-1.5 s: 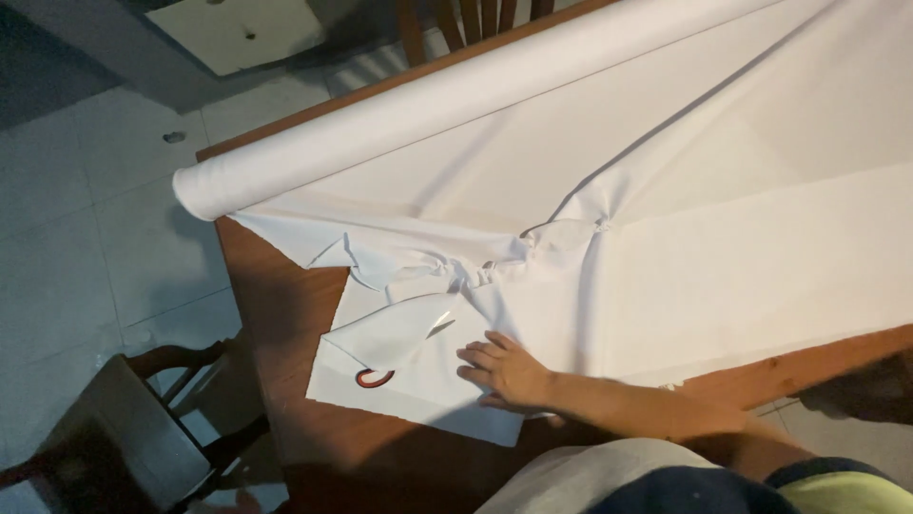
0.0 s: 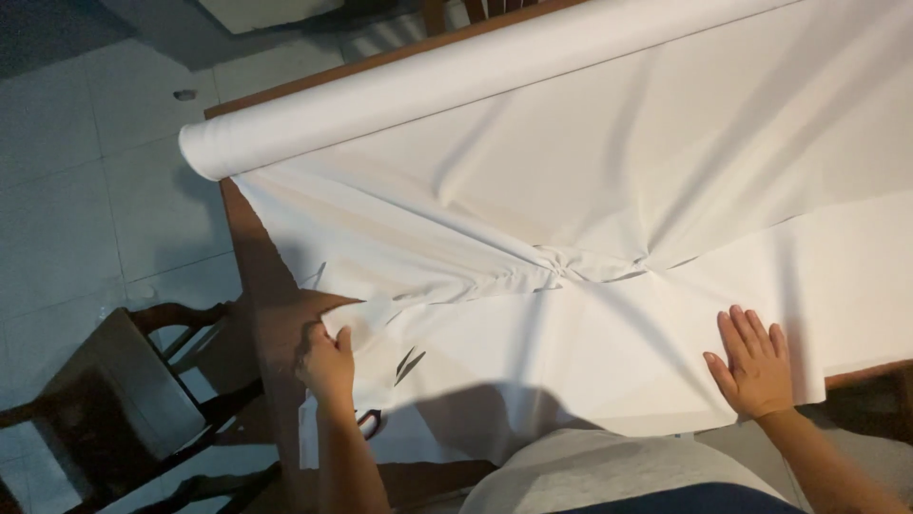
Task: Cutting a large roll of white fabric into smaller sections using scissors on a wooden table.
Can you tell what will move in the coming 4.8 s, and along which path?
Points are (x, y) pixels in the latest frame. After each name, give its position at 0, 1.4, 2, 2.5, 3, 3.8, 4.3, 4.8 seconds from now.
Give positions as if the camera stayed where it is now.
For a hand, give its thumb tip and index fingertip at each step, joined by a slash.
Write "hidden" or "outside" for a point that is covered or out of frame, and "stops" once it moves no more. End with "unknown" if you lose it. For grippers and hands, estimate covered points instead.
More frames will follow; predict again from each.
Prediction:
black and red scissors: (382, 400) (382, 400) (382, 400) (382, 400) (382, 400) (382, 400) (382, 400) outside
white fabric on a roll: (599, 236) (617, 218) (576, 233) (591, 235) (606, 221) (530, 255) (536, 287) (493, 280)
left hand: (346, 327)/(327, 337) (285, 325)/(291, 339) (288, 339)/(278, 349) (313, 322)/(289, 336) (290, 330)/(282, 348) (288, 379)/(276, 365) (333, 397)/(337, 391) (277, 351)/(286, 336)
right hand: (710, 356)/(722, 314) (742, 247)/(756, 220) (742, 222)/(758, 197) (745, 224)/(761, 198) (629, 327)/(641, 284) (530, 386)/(540, 348) outside/(459, 503) (350, 469)/(359, 467)

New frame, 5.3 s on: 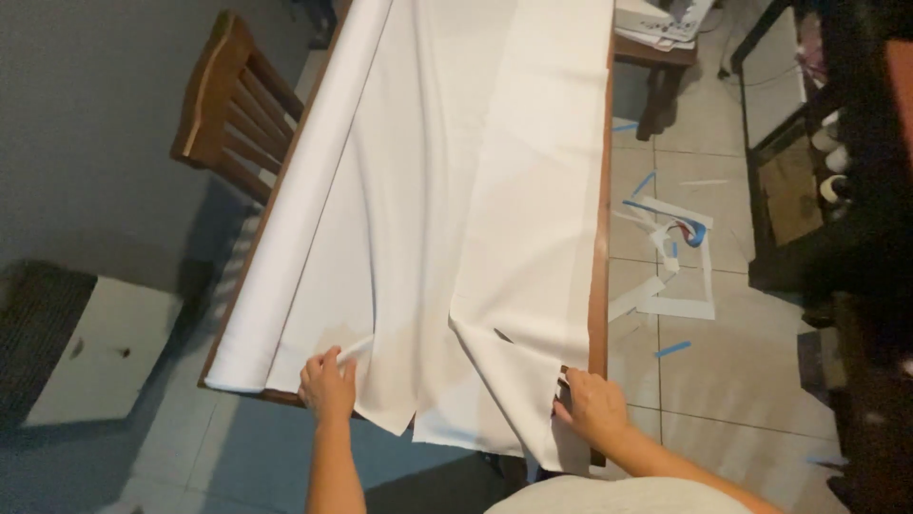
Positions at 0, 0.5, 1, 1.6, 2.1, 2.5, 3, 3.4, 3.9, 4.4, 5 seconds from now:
black and red scissors: (549, 368) (534, 365) (601, 416) (397, 439) (391, 436) (386, 418) (387, 421) (389, 412) (389, 397) (389, 386) (399, 370)
white fabric on a roll: (456, 157) (462, 155) (439, 167) (425, 197) (422, 203) (424, 205) (425, 201) (426, 193) (434, 185) (440, 182) (445, 183)
left hand: (351, 359)/(335, 346) (300, 378)/(299, 375) (315, 375)/(318, 357) (390, 414)/(383, 403) (386, 412)/(381, 407) (385, 411)/(381, 406) (382, 412)/(380, 407) (370, 429)/(392, 415) (367, 441)/(397, 419) (368, 448)/(394, 426) (368, 446)/(386, 423)
right hand: (557, 404)/(570, 381) (547, 394)/(564, 383) (581, 444)/(595, 445) (374, 447)/(371, 485) (364, 444)/(374, 473) (366, 434)/(359, 449) (368, 432)/(362, 450) (378, 424)/(361, 441) (361, 403)/(362, 437) (372, 388)/(360, 409) (371, 379)/(372, 407)

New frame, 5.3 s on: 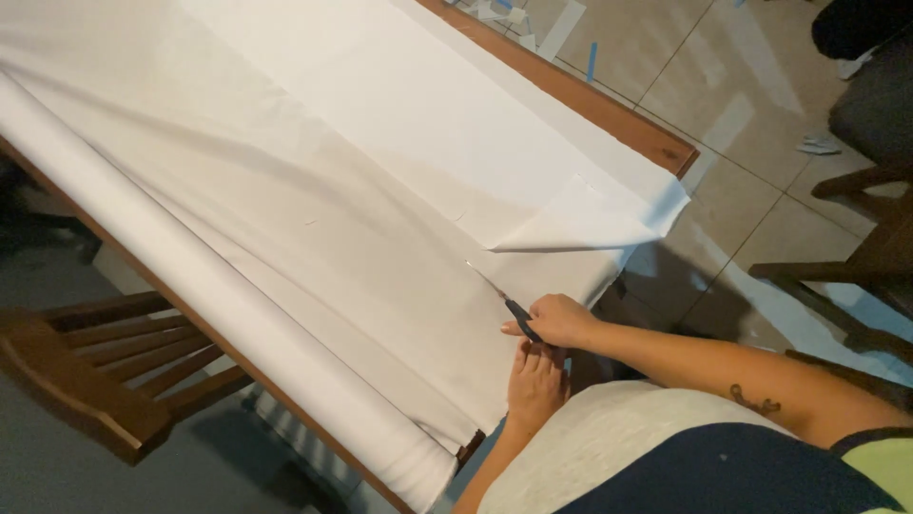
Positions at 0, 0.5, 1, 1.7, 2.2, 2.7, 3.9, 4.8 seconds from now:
black and red scissors: (509, 303) (495, 286) (477, 274) (452, 258) (441, 244) (428, 236) (422, 223) (398, 206)
white fabric on a roll: (328, 157) (323, 153) (317, 150) (307, 154) (312, 154) (312, 157) (309, 142) (292, 132)
left hand: (568, 374)/(557, 340) (568, 371)/(565, 329) (570, 376)/(567, 333) (564, 366)/(567, 340) (572, 371)/(569, 337) (566, 366)/(569, 336) (526, 298)/(506, 259) (521, 301)/(506, 273)
right hand: (499, 327)/(541, 340) (485, 309)/(530, 320) (465, 298)/(509, 321) (442, 282)/(481, 301) (432, 268)/(469, 287) (418, 257)/(454, 275) (412, 244)/(447, 255) (390, 230)/(427, 238)

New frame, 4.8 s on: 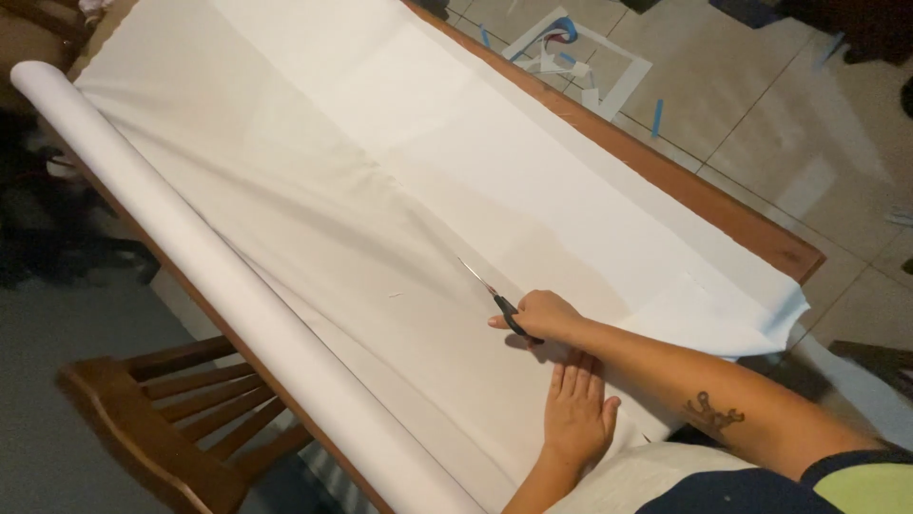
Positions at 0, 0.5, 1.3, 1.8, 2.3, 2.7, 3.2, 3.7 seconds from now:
black and red scissors: (498, 298) (483, 286) (463, 272) (447, 257) (432, 238) (422, 226) (407, 216) (394, 211)
white fabric on a roll: (385, 207) (380, 208) (376, 207) (374, 207) (371, 197) stops
right hand: (487, 322)/(529, 337) (473, 311)/(513, 326) (452, 292)/(489, 304) (435, 279)/(471, 293) (420, 259)/(456, 269) (415, 247)/(447, 254) (397, 236)/(431, 235) (381, 225)/(415, 224)

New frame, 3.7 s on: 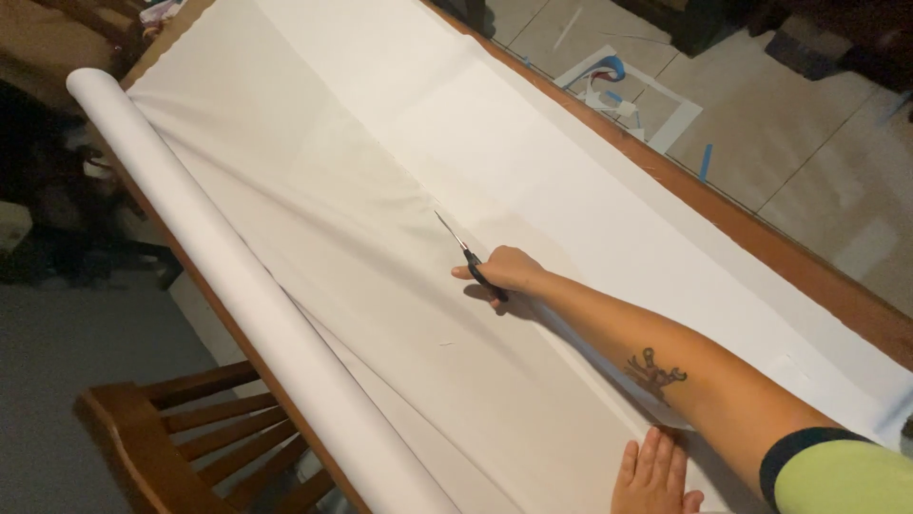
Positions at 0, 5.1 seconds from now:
black and red scissors: (471, 258) (578, 327)
white fabric on a roll: (421, 228) (407, 212)
left hand: (704, 490)/(683, 444) (700, 442)/(691, 425)
right hand: (454, 272)/(494, 275) (579, 354)/(616, 354)

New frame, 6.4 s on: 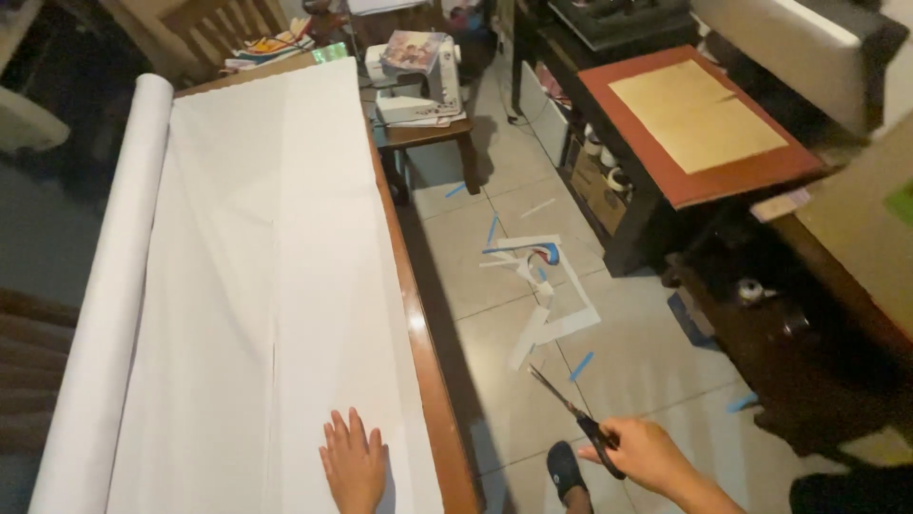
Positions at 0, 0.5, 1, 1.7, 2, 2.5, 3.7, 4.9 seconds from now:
black and red scissors: (582, 418) (676, 327) (568, 195) (340, 227) (332, 216) stops
white fabric on a roll: (264, 257) (272, 220) (269, 228) (265, 238) (261, 249) (250, 249) (256, 244) (230, 217)
left hand: (372, 431)/(349, 411) (416, 425)/(380, 404) unknown
right hand: (584, 451)/(616, 451) (651, 333)/(664, 344) (573, 210)/(590, 210) (347, 215)/(341, 213) (324, 210)/(326, 210) (294, 228)/(289, 234) (285, 212)/(288, 216) (255, 193)/(263, 195)

